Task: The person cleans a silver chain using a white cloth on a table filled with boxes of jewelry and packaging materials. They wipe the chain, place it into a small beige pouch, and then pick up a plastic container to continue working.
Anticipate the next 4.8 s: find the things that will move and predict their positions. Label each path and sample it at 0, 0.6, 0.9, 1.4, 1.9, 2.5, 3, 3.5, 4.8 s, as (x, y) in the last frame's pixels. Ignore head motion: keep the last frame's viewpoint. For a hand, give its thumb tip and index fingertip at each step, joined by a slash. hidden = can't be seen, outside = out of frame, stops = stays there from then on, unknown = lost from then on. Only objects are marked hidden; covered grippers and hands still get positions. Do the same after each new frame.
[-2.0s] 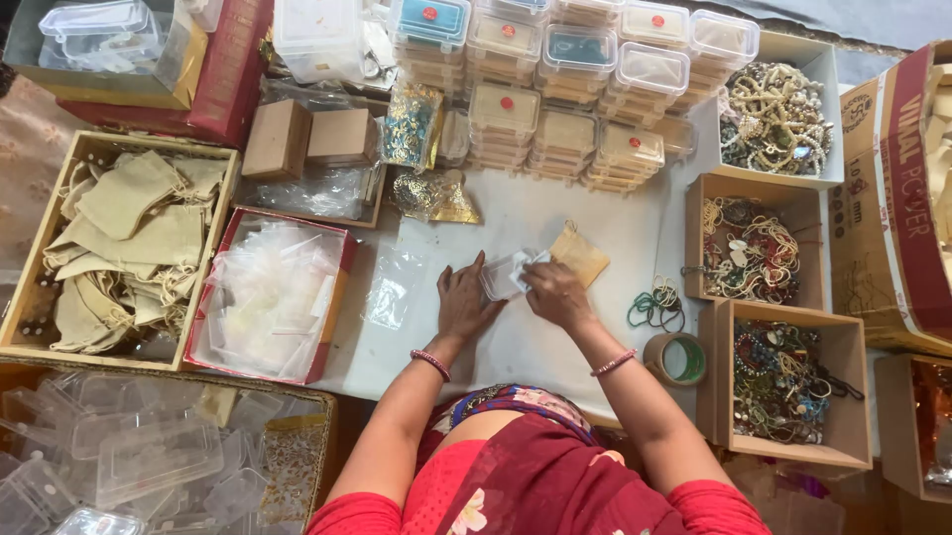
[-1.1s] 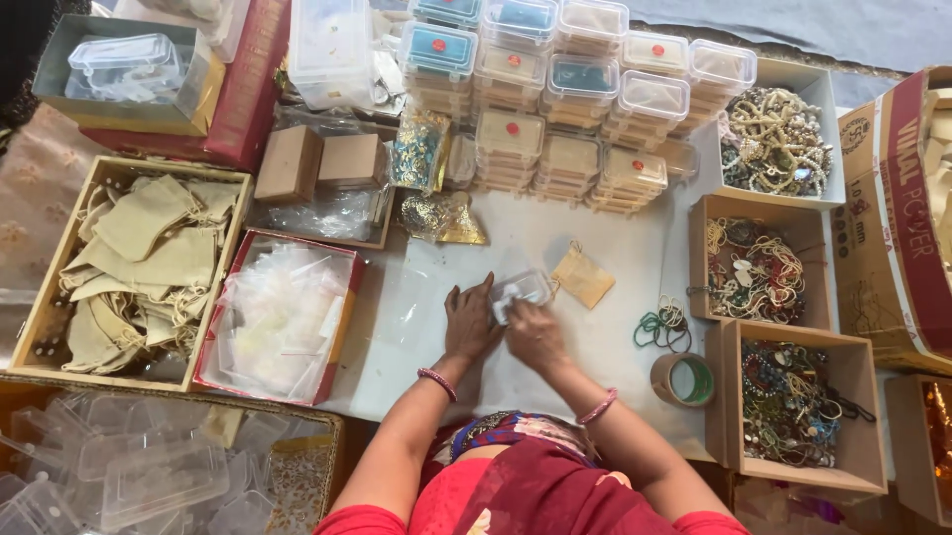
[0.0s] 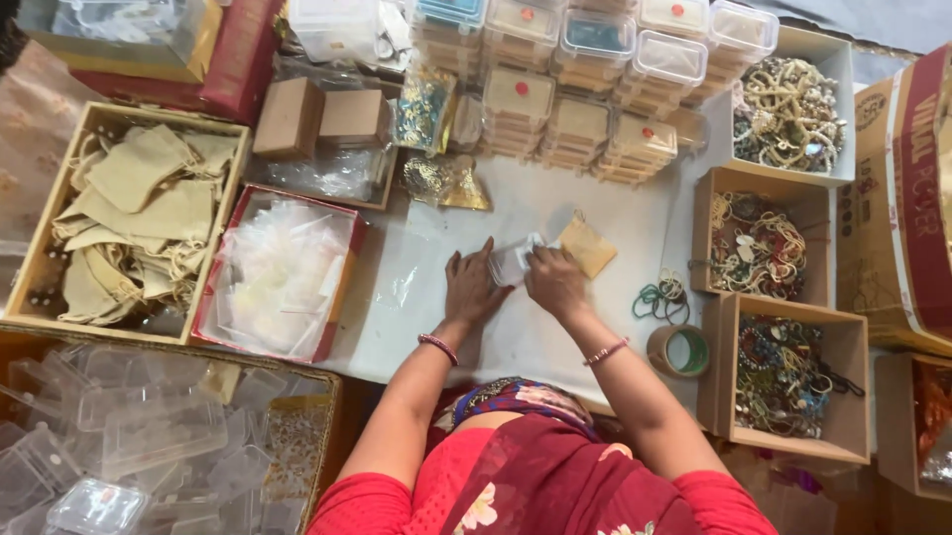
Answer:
white wiping cloth: (530, 250) (545, 253) (504, 264) (502, 283) (508, 263) (511, 253) (508, 280) (534, 240) (554, 281)
left hand: (510, 291)/(487, 238) (512, 292)/(490, 240) (491, 279)/(488, 239) (498, 280)/(488, 240) (494, 252)/(518, 280) (486, 260)/(506, 288) (490, 260)/(508, 284) (512, 288)/(481, 228) (515, 299)/(511, 224)
right hand: (527, 273)/(526, 262) (529, 277)/(534, 270) (501, 292)/(496, 276) (506, 308)/(498, 287) (518, 282)/(510, 262) (521, 276)/(505, 256) (516, 302)/(500, 285) (539, 260)/(525, 243) (543, 289)/(538, 255)

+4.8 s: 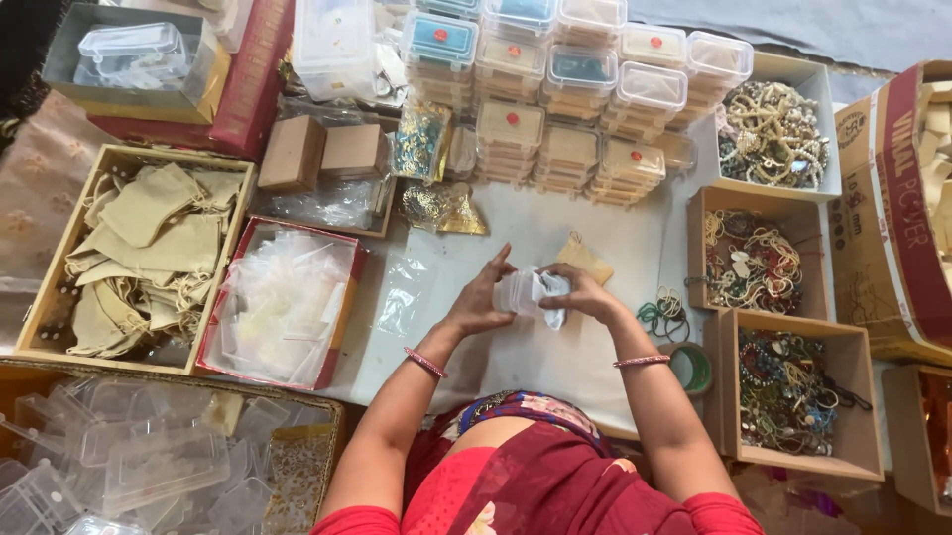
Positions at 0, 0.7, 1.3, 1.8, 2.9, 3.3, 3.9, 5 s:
small clear plastic lidded box: (519, 293) (506, 278) (499, 276) (499, 279) (507, 286) stops
white wiping cloth: (552, 297) (540, 298) (505, 258) (502, 258) (511, 282) (511, 270) (501, 290) (500, 272)
left hand: (514, 315)/(507, 243) (484, 286)/(478, 251) (491, 257)/(513, 267) (498, 268)/(506, 268) (513, 313)/(482, 256) (497, 303)/(495, 254) (496, 306)/(485, 245) (484, 297)/(488, 245)
right hand: (541, 305)/(535, 273) (538, 300)/(538, 282) (502, 270)/(519, 251) (503, 285)/(503, 262) (513, 295)/(512, 283) (514, 313)/(494, 283) (508, 299)/(514, 279) (509, 313)/(498, 280)

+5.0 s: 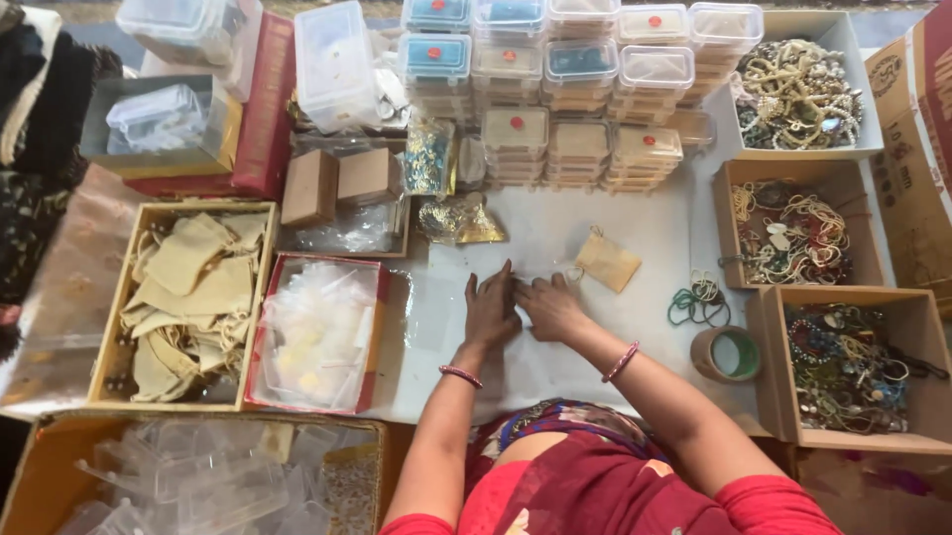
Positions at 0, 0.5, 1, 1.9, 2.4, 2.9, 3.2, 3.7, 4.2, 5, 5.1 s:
small clear plastic lidded box: (533, 293) (535, 298) (523, 283) (535, 282) (528, 279) (540, 268) (540, 273) (560, 263) stops
white wiping cloth: (524, 285) (526, 273) (528, 260) (535, 263) (518, 256) (522, 286) (552, 268) (685, 208) stops
beige drawstring pouch: (607, 262) (607, 262) (607, 262) (607, 262) (607, 262) (607, 262) (607, 262) (612, 272) (580, 293) (558, 294) (556, 296)
left hand: (509, 314)/(507, 261) (519, 322)/(508, 265) (530, 320)/(508, 271) (530, 319)/(496, 259) (529, 319)/(499, 259) (520, 317)/(502, 258) (532, 318)/(502, 258) (533, 314)/(495, 265) (569, 308)/(558, 298) (539, 282)/(530, 276) (539, 280)/(532, 277)
right hand: (537, 326)/(522, 295) (536, 314)/(544, 301) (527, 285)/(537, 246) (543, 265)/(535, 254) (531, 263)/(515, 253) (522, 307)/(515, 284) (564, 279)/(559, 273) (614, 270)/(633, 238) (590, 302)/(585, 293) (564, 285)/(571, 278) (564, 284)/(568, 280)

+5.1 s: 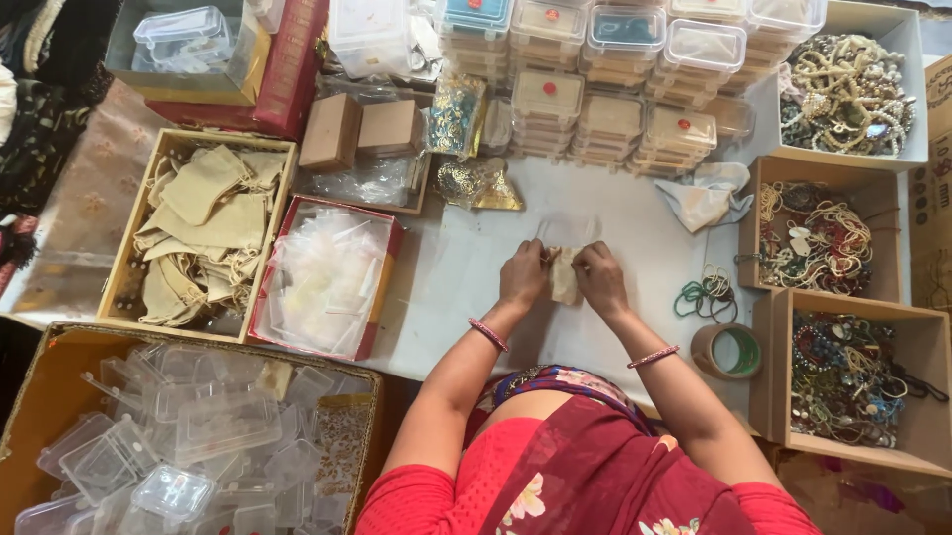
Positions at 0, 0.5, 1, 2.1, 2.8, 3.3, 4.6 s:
left hand: (549, 257)/(541, 253) (553, 266)/(546, 263) (555, 263)/(546, 257) (563, 276)/(556, 274) (560, 280)/(556, 261) (559, 270)/(557, 264) (545, 271)/(541, 265)
right hand: (574, 264)/(578, 260) (579, 253)/(596, 242) (569, 276)/(571, 263) (573, 274)/(576, 260) (572, 276)/(569, 271) (568, 269)/(573, 262) (574, 266)/(566, 259)

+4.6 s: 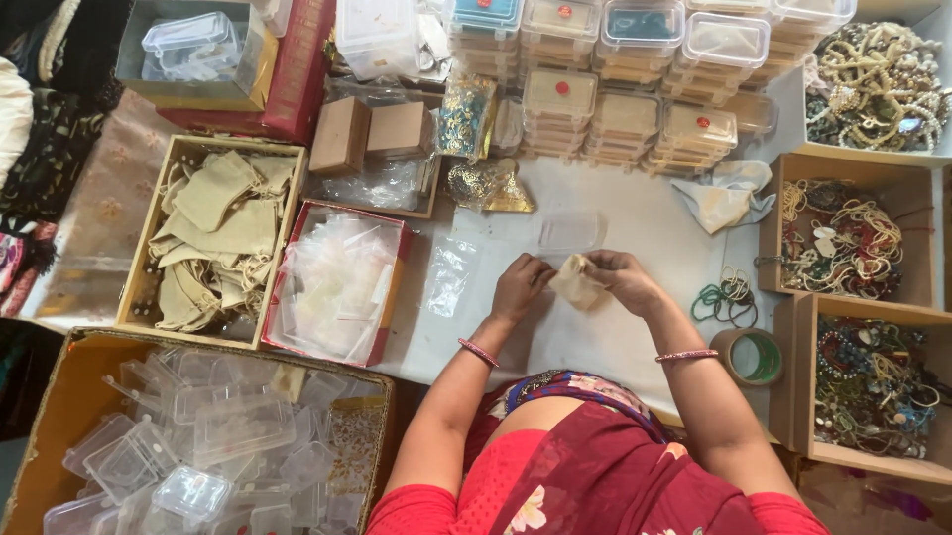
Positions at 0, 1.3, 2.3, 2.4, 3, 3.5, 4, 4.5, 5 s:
small clear plastic lidded box: (571, 242) (571, 242) (571, 242) (571, 242) (571, 242) (578, 262) (556, 291) (565, 286) (572, 285)
beige drawstring pouch: (577, 282) (563, 283) (564, 279) (562, 279) (565, 272) (567, 281) (552, 286) (562, 282) (571, 282)
left hand: (553, 276)/(548, 270) (553, 293)/(553, 286) (547, 289)/(548, 278) (549, 288)/(545, 283) (547, 277)/(547, 274) (557, 300)/(547, 294) (437, 210)/(458, 191) (574, 267)/(593, 240) (547, 303)/(559, 271)
right hand: (583, 270)/(574, 264) (578, 293)/(578, 286) (577, 297)/(573, 281) (573, 298)/(571, 280) (579, 290)/(576, 286) (588, 283)/(577, 270) (562, 289)/(567, 281) (573, 306)/(568, 291) (577, 305)/(567, 290)

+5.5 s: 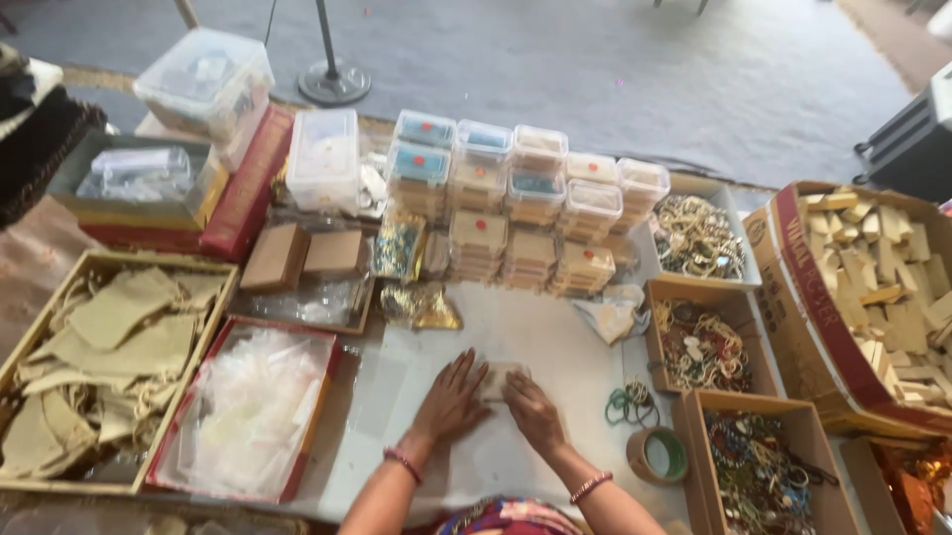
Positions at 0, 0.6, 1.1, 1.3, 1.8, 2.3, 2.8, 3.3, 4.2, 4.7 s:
small clear plastic lidded box: (504, 382) (539, 243) stops
beige drawstring pouch: (504, 382) (539, 244) stops
dark beaded bracelet: hidden hidden hidden hidden hidden hidden hidden (745, 329) (460, 385) (536, 382)
left hand: (490, 411)/(484, 363) (483, 395)/(478, 372) (484, 397)/(480, 373) (481, 400)/(478, 375) (485, 406)/(483, 379) (479, 414)/(478, 387) (479, 414)/(479, 388) (475, 415)/(476, 387) (465, 393)/(462, 383) (508, 377)/(497, 362)
right hand: (509, 398)/(504, 387) (553, 257)/(554, 250) (548, 324)/(556, 301) (599, 357)/(602, 345) (707, 344)/(711, 335) (680, 354)/(691, 341) (672, 368)/(682, 363) (747, 329)/(755, 334) (694, 374)/(686, 367) (661, 362)/(673, 361)

